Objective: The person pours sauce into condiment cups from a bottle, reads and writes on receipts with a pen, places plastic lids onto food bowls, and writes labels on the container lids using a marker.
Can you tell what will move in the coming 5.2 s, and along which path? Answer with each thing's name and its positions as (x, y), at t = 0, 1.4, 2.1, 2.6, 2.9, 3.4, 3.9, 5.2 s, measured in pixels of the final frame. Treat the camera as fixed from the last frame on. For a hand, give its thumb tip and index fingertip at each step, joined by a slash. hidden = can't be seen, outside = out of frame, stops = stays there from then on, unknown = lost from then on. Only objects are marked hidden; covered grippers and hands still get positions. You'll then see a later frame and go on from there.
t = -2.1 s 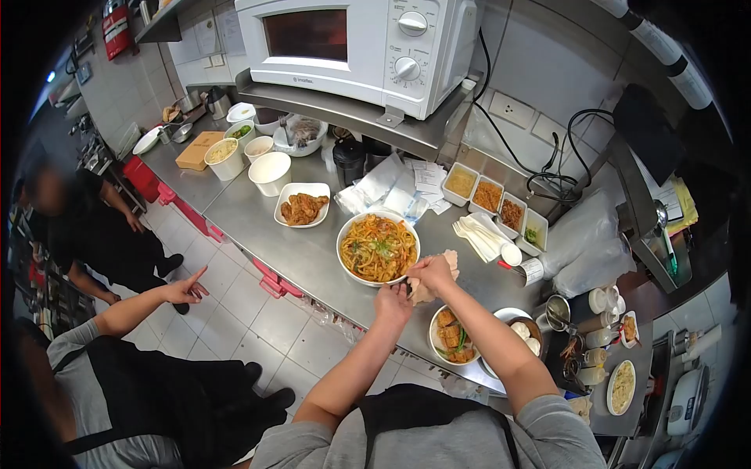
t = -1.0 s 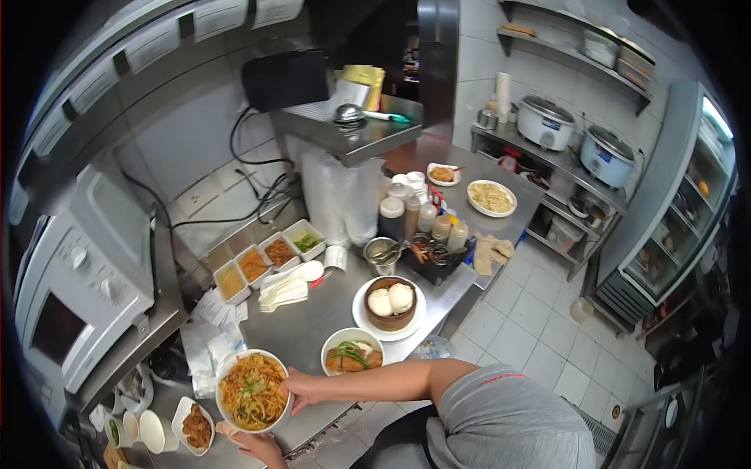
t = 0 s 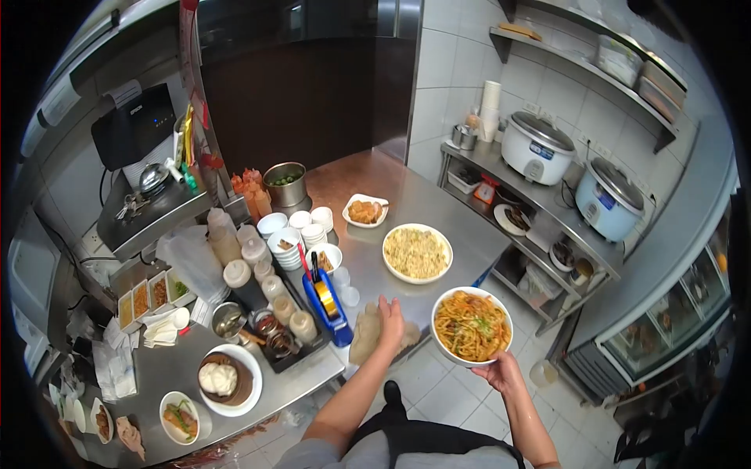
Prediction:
white bowl of stir-fried noodles: (472, 326) (453, 218) stops
small white condiment cup: hidden (318, 227) (374, 213) (366, 216) (366, 216) (366, 216) hidden (363, 221)
squeeze bottle of brown sauce: (223, 238) (223, 238) (223, 238) (223, 238) (219, 240) (286, 151) (426, 172) (400, 195)
left hand: (394, 300)/(380, 294) (325, 232)/(320, 235) (372, 224)/(370, 223) (259, 203)/(234, 194) (238, 237)/(207, 241) (298, 159)/(277, 135) (421, 142)/(411, 143) (375, 222)/(356, 210)
right hand: (490, 355)/(489, 337) (494, 224)/(488, 225) (490, 195)/(483, 196) (446, 195)/(432, 192) (423, 216)/(407, 213) (388, 185)/(364, 160) (429, 171)/(402, 168) (399, 206)/(384, 196)

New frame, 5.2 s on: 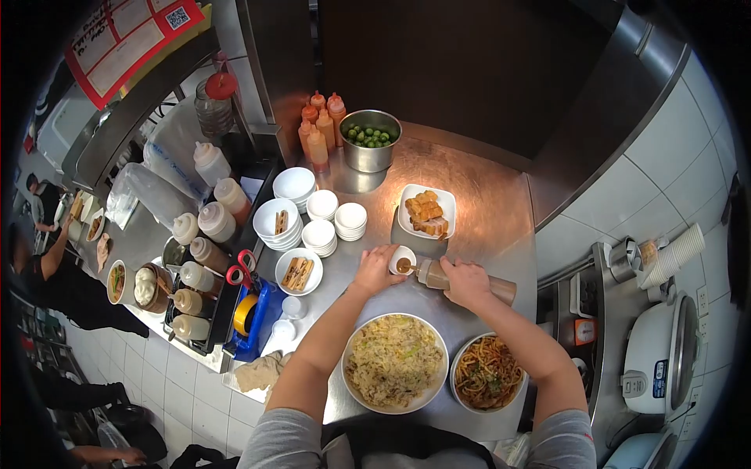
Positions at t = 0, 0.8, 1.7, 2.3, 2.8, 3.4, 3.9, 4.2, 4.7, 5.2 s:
squeeze bottle of brown sauce: (465, 281) (462, 295) (243, 142) (241, 159) stops
white plate with bamboo steamer of buns: (151, 287) (151, 287) (151, 287) (151, 287) (151, 287) (152, 287) (174, 306) (124, 321) (142, 345) (157, 377)
left hand: (403, 281)/(398, 246) (379, 289)/(366, 249) (107, 372)/(115, 346) (78, 326)/(84, 302) (81, 315)/(93, 297) (80, 302)/(88, 287) (85, 287)/(90, 275) (106, 290)/(118, 284) (132, 317)/(146, 323) (75, 267)/(80, 275)
right hand: (450, 291)/(447, 261) (439, 296)/(440, 257) (224, 159)/(244, 125) (242, 195)/(240, 216) (164, 351)/(169, 346) (171, 306)/(177, 300) (193, 324)/(197, 315) (155, 336)/(160, 326) (169, 353)/(177, 341) (185, 405)/(197, 391)

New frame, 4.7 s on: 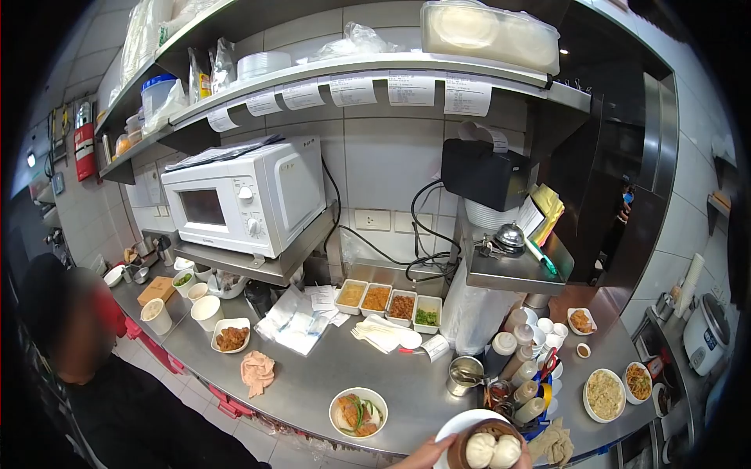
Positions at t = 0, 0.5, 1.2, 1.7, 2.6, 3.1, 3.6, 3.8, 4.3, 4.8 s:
white plate with bamboo steamer of buns: (483, 448) (553, 436) (590, 430) (651, 381) (641, 339) (637, 329) (630, 327) (624, 331) (617, 335) (617, 335)
small brown sauce sachet: hidden hidden hidden hidden (540, 311) (594, 325) (606, 324) (606, 324) (606, 324) hidden
left hand: (450, 433)/(462, 435) (367, 384)/(376, 395) outside/(425, 468) (581, 348)/(578, 348) (570, 310)/(563, 305) (609, 310)/(605, 308) (620, 311)/(607, 314) (618, 321)/(612, 322) (613, 369)/(606, 366) (638, 366)/(632, 358)
right hand: (516, 438)/(505, 433) (580, 435)/(578, 425) (610, 440)/(608, 430) (664, 392)/(662, 385) (650, 344)/(646, 340) (645, 334)/(642, 330) (638, 329)/(635, 328) (633, 333)/(631, 332) (632, 358)/(632, 363) (633, 314)/(632, 321)

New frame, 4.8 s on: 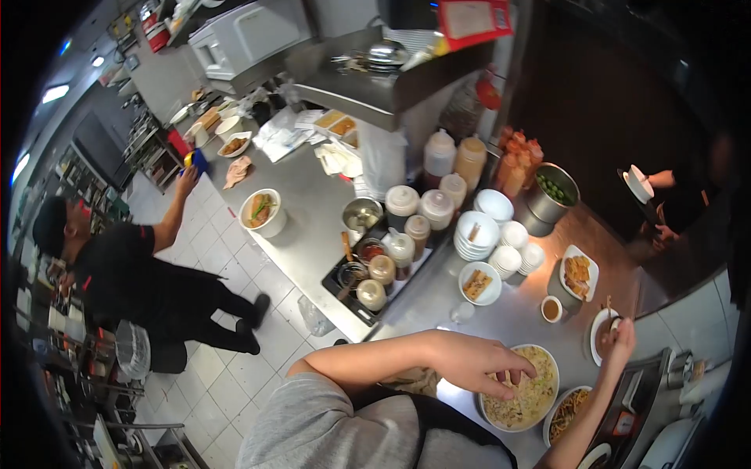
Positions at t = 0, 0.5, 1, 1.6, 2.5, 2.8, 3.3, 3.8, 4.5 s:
paper bowl of rice, fried meat and green beans: (261, 211) (259, 209) (262, 199) (258, 160) stops
red pen: (313, 169) (313, 169) (336, 175) (308, 168) (300, 194) (289, 198) (291, 181) (278, 183) (256, 167)
white paper receipt: hidden hidden outside outside (318, 194) (315, 188) (312, 174) (312, 191) (312, 191)
left hand: (507, 396)/(528, 373) (244, 197)/(247, 193) (247, 190)/(250, 195) (231, 72)/(244, 70) (296, 200)/(309, 194) (295, 197)/(306, 184) (296, 179)/(303, 169) (285, 186)/(290, 167) (272, 179)/(272, 182)
right hand: (626, 323)/(618, 331) (310, 220)/(312, 218) (349, 187)/(354, 186) (319, 178)/(323, 178) (320, 202)/(321, 201) (306, 208)/(307, 206) (304, 198)/(304, 203) (294, 202)/(291, 206) (277, 194)/(270, 208)

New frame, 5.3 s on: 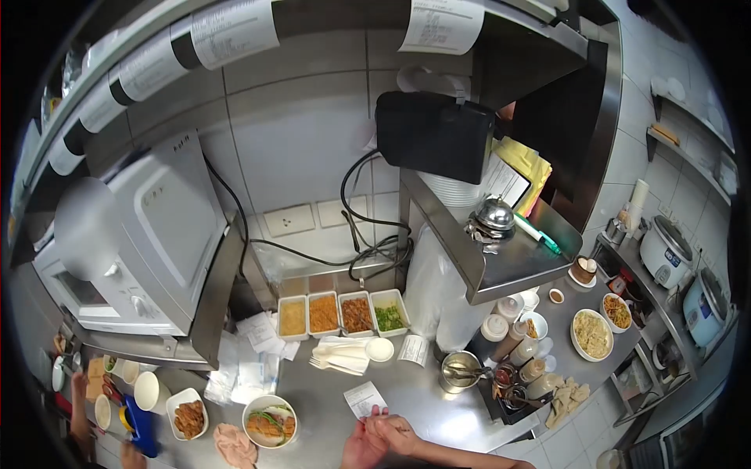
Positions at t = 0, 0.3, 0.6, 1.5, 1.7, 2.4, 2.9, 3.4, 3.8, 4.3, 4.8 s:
red pen: (378, 414) (377, 412) (392, 415) (425, 421) (414, 420) (406, 412) (391, 416) (396, 413) (394, 400) (385, 412) (391, 400)
white paper receipt: (442, 27) (442, 27) (442, 27) (344, 381) (258, 340) (255, 333) stops
left hand: (365, 424)/(374, 415) (358, 422)/(369, 416) (389, 400)/(387, 397) (326, 390)/(327, 380) (259, 341)/(247, 327) (345, 406)/(347, 383) (360, 415)/(352, 398) (360, 416)/(348, 393) (359, 415)/(335, 386) unknown
right hand: (378, 422)/(379, 435) (377, 429)/(376, 438) (395, 412)/(392, 392) (405, 409)/(403, 422) (395, 411)/(395, 421) (385, 406)/(381, 405) (369, 413)/(371, 412) (377, 405)/(378, 404) (372, 395)/(368, 392) (365, 405)/(364, 404) (372, 396)/(371, 395)

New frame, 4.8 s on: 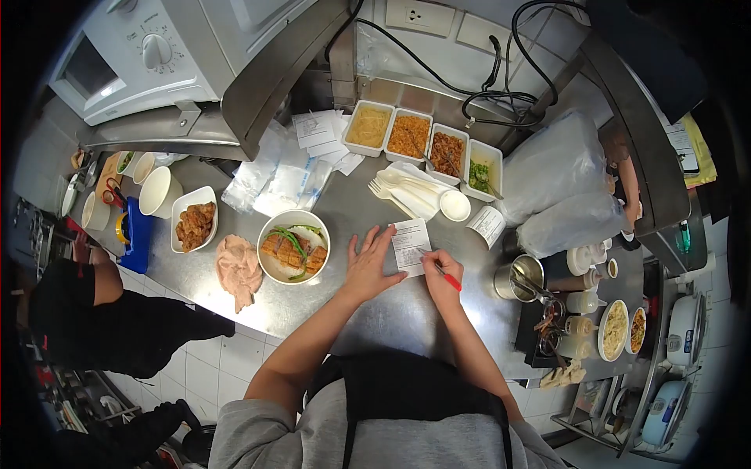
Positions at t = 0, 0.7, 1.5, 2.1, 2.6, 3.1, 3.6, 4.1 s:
red pen: (445, 273) (467, 274) (464, 307) (456, 317) (471, 305) (497, 309) (448, 303) (456, 304)
white paper receipt: (412, 246) (427, 241) hidden hidden hidden hidden hidden hidden
white paper receipt: hidden hidden hidden hidden hidden (454, 267) (423, 266) (425, 266)
left hand: (402, 277)/(390, 227) (411, 265)/(413, 224) unknown
right hand: (427, 258)/(427, 256) (442, 249)/(457, 248) (457, 286)/(461, 286) (456, 293)/(458, 288) (465, 277)/(466, 280) (489, 280)/(473, 274) (429, 286)/(428, 286) (440, 286)/(439, 287)

